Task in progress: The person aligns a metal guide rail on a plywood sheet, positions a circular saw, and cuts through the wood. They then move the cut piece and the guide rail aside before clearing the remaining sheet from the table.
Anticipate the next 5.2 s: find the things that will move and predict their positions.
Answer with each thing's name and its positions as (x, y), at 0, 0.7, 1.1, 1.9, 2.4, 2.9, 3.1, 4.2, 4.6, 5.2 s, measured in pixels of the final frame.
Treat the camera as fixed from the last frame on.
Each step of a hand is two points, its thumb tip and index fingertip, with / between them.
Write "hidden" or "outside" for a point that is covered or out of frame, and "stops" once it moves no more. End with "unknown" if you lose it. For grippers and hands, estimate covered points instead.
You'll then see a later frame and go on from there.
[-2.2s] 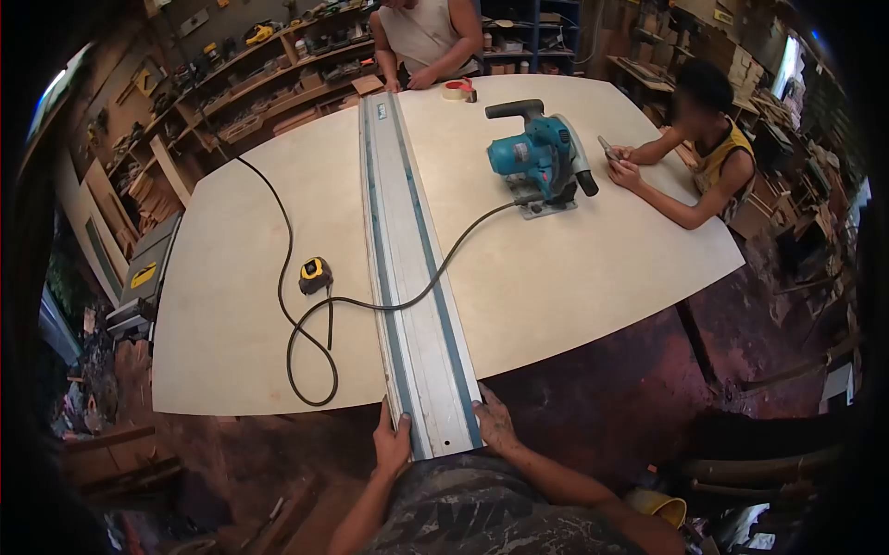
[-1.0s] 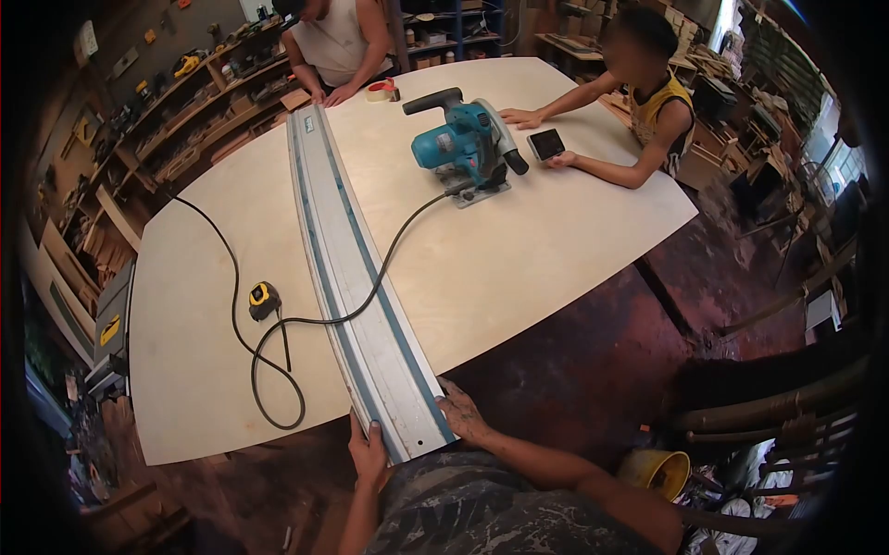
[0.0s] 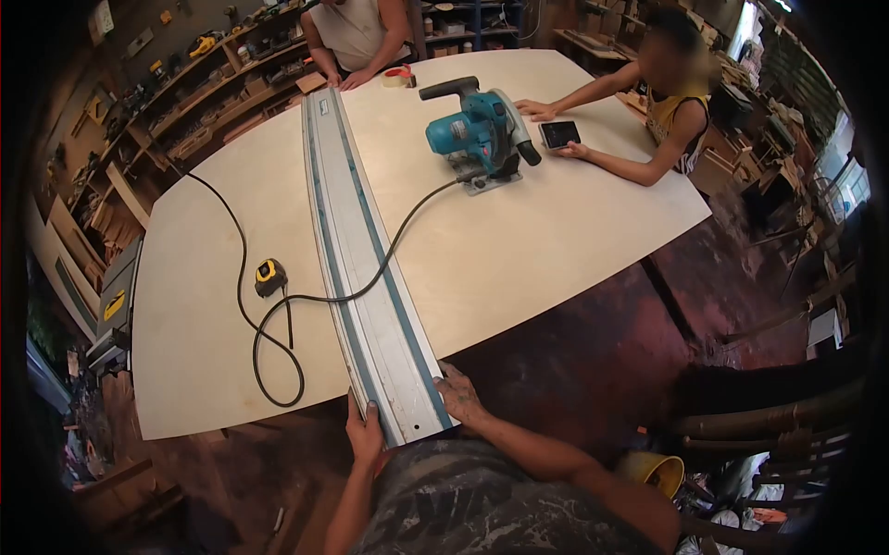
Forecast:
metal guide rail with teal stripes: (353, 244) (360, 258) (359, 260) (357, 261) (358, 261) (359, 258) (354, 254) (355, 247) stops
left hand: (372, 405)/(357, 386) (373, 400)/(358, 382) (372, 401)/(356, 385) (372, 401)/(353, 388) (372, 400)/(351, 386) (371, 401)/(351, 385) (371, 401)/(350, 384) (372, 403)/(348, 383) (373, 404)/(345, 382) (345, 346)/(331, 288)

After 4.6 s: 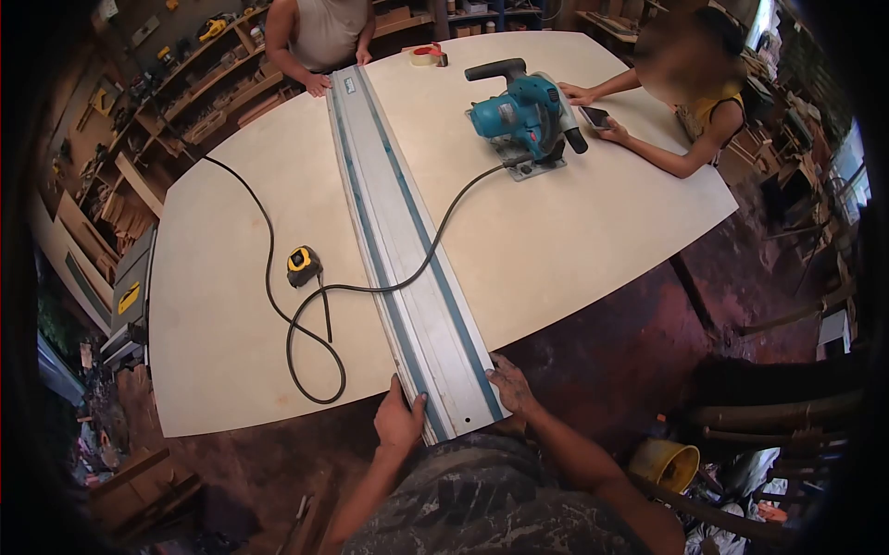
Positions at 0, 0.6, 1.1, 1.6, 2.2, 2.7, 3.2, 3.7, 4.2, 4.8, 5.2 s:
teal circular saw: (525, 118) (525, 118) (525, 118) (519, 120) (522, 150) (474, 391) (464, 397) (478, 388) (478, 392) (493, 405) (490, 401)
black power cord: (293, 322) (293, 322) (293, 322) (293, 322) (293, 322) (278, 320) (258, 339) stops
left hand: (422, 399)/(392, 377) (391, 339)/(374, 278) (391, 340)/(373, 279) (391, 340)/(372, 280) (390, 338)/(371, 278) (338, 335)/(328, 336) (289, 354)/(284, 342) (381, 380)/(382, 349) (389, 368)/(393, 350) (451, 337)/(458, 349) (455, 331)/(465, 345)
right hand: (488, 372)/(484, 357) (486, 372)/(486, 356) (533, 232)/(547, 213) (529, 115)/(537, 113) (540, 149)/(540, 154) (444, 474)/(477, 434) (427, 467)/(457, 439) (462, 460)/(485, 440) (464, 457)/(480, 441) (488, 475)/(500, 448) (474, 472)/(492, 446)

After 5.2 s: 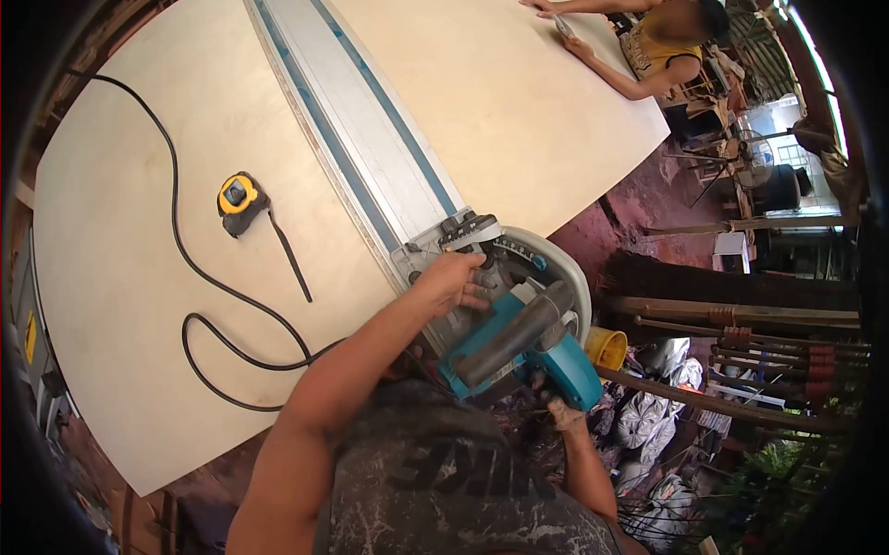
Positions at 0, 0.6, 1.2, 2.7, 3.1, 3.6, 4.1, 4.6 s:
teal circular saw: (514, 322) (517, 322) (516, 322) (510, 320) (511, 321) (516, 337) (521, 346) (532, 369)
left hand: (484, 255)/(488, 268) (503, 266)/(500, 284) (503, 264)/(505, 280) (501, 281)/(484, 269) (505, 280)/(487, 285) (361, 251)/(344, 212) (382, 277)/(346, 209) (380, 279)/(344, 205)
right hand: (544, 400)/(545, 369) (551, 395)/(548, 367) (543, 402)/(543, 374) (550, 399)/(542, 355) (542, 400)/(543, 370) (566, 416)/(546, 376) (585, 403)/(540, 372) (598, 418)/(549, 380)

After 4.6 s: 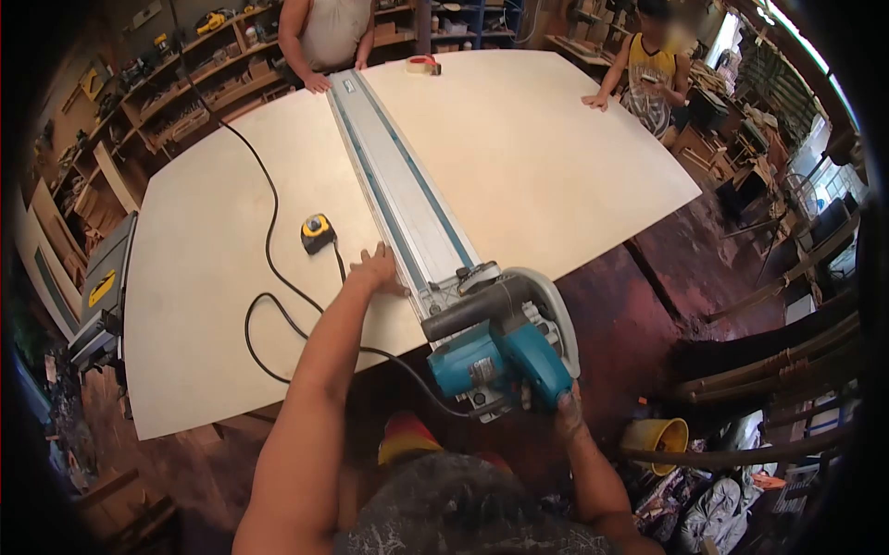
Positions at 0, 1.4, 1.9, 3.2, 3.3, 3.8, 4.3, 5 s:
teal circular saw: (497, 344) (490, 333) (500, 330) (486, 324) (482, 317) (489, 310) (513, 305) (490, 303)
right hand: (566, 397)/(527, 373) (534, 339)/(511, 354) (532, 335)/(509, 349) (529, 327)/(505, 347) (529, 318)/(506, 340) (518, 306)/(495, 326) (521, 317)/(501, 318) (514, 306)/(492, 309)

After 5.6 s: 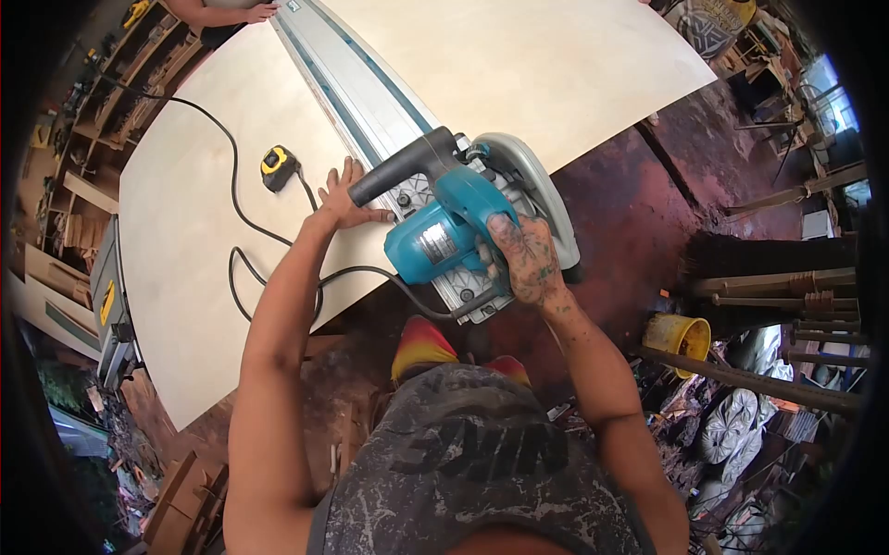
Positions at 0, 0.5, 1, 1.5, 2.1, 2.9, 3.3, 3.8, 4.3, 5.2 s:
teal circular saw: (463, 222) (455, 219) (451, 218) (447, 183) (450, 143) (427, 120) (407, 110) (407, 96) (375, 71) (325, 45)
black power cord: (249, 264) (249, 264) (249, 264) (249, 264) (249, 264) (249, 264) (249, 264) (249, 264) (277, 248) (221, 260)
left hand: (392, 223)/(364, 163) (393, 225)/(363, 163) (395, 225)/(367, 164) (374, 208)/(356, 162) (368, 221)/(368, 203) (361, 212)/(369, 186) (344, 209)/(346, 186) (342, 183)/(348, 178) (370, 189)/(343, 155) (210, 232)/(191, 215)
right hand: (493, 214)/(483, 243) (489, 213)/(479, 243) (491, 211)/(478, 237) (456, 169)/(451, 204) (406, 111)/(413, 150) (381, 82)/(384, 121) (363, 70)/(365, 105) (368, 56)/(373, 87) (332, 37)/(347, 71) (313, 12)/(324, 45)

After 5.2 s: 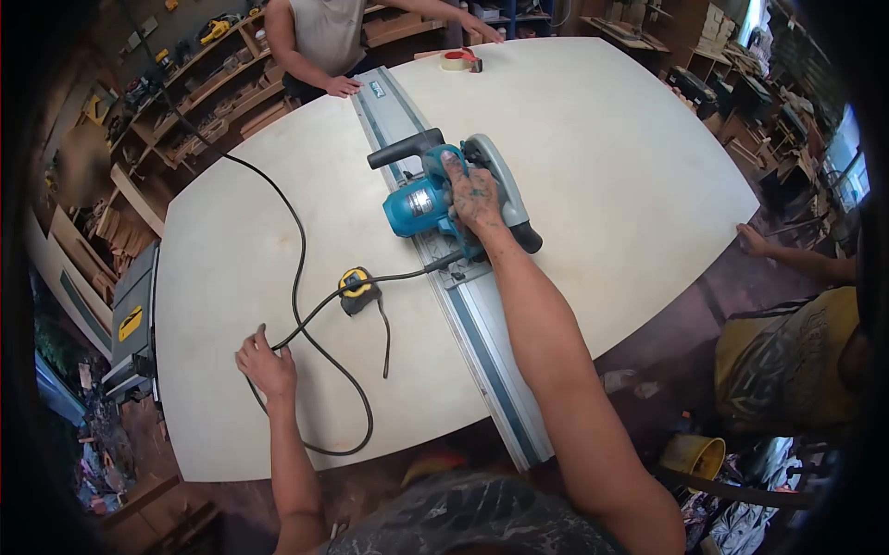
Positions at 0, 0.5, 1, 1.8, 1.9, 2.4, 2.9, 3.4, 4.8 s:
teal circular saw: (451, 198) (430, 177) (422, 148) (401, 110) (401, 110) (388, 95) (376, 90) stops
black power cord: (271, 350) (310, 386) stops
left hand: (283, 351)/(264, 327) (441, 361)/(436, 334) (460, 350)/(461, 323) (461, 346)/(462, 317) unknown
right hand: (446, 154)/(448, 193) (432, 133)/(435, 169) (417, 107)/(427, 144) (390, 74)/(401, 100) (390, 72)/(400, 98) (379, 58)/(387, 81) (373, 42)/(373, 63) (362, 45)/(364, 64) (361, 55)/(377, 60)

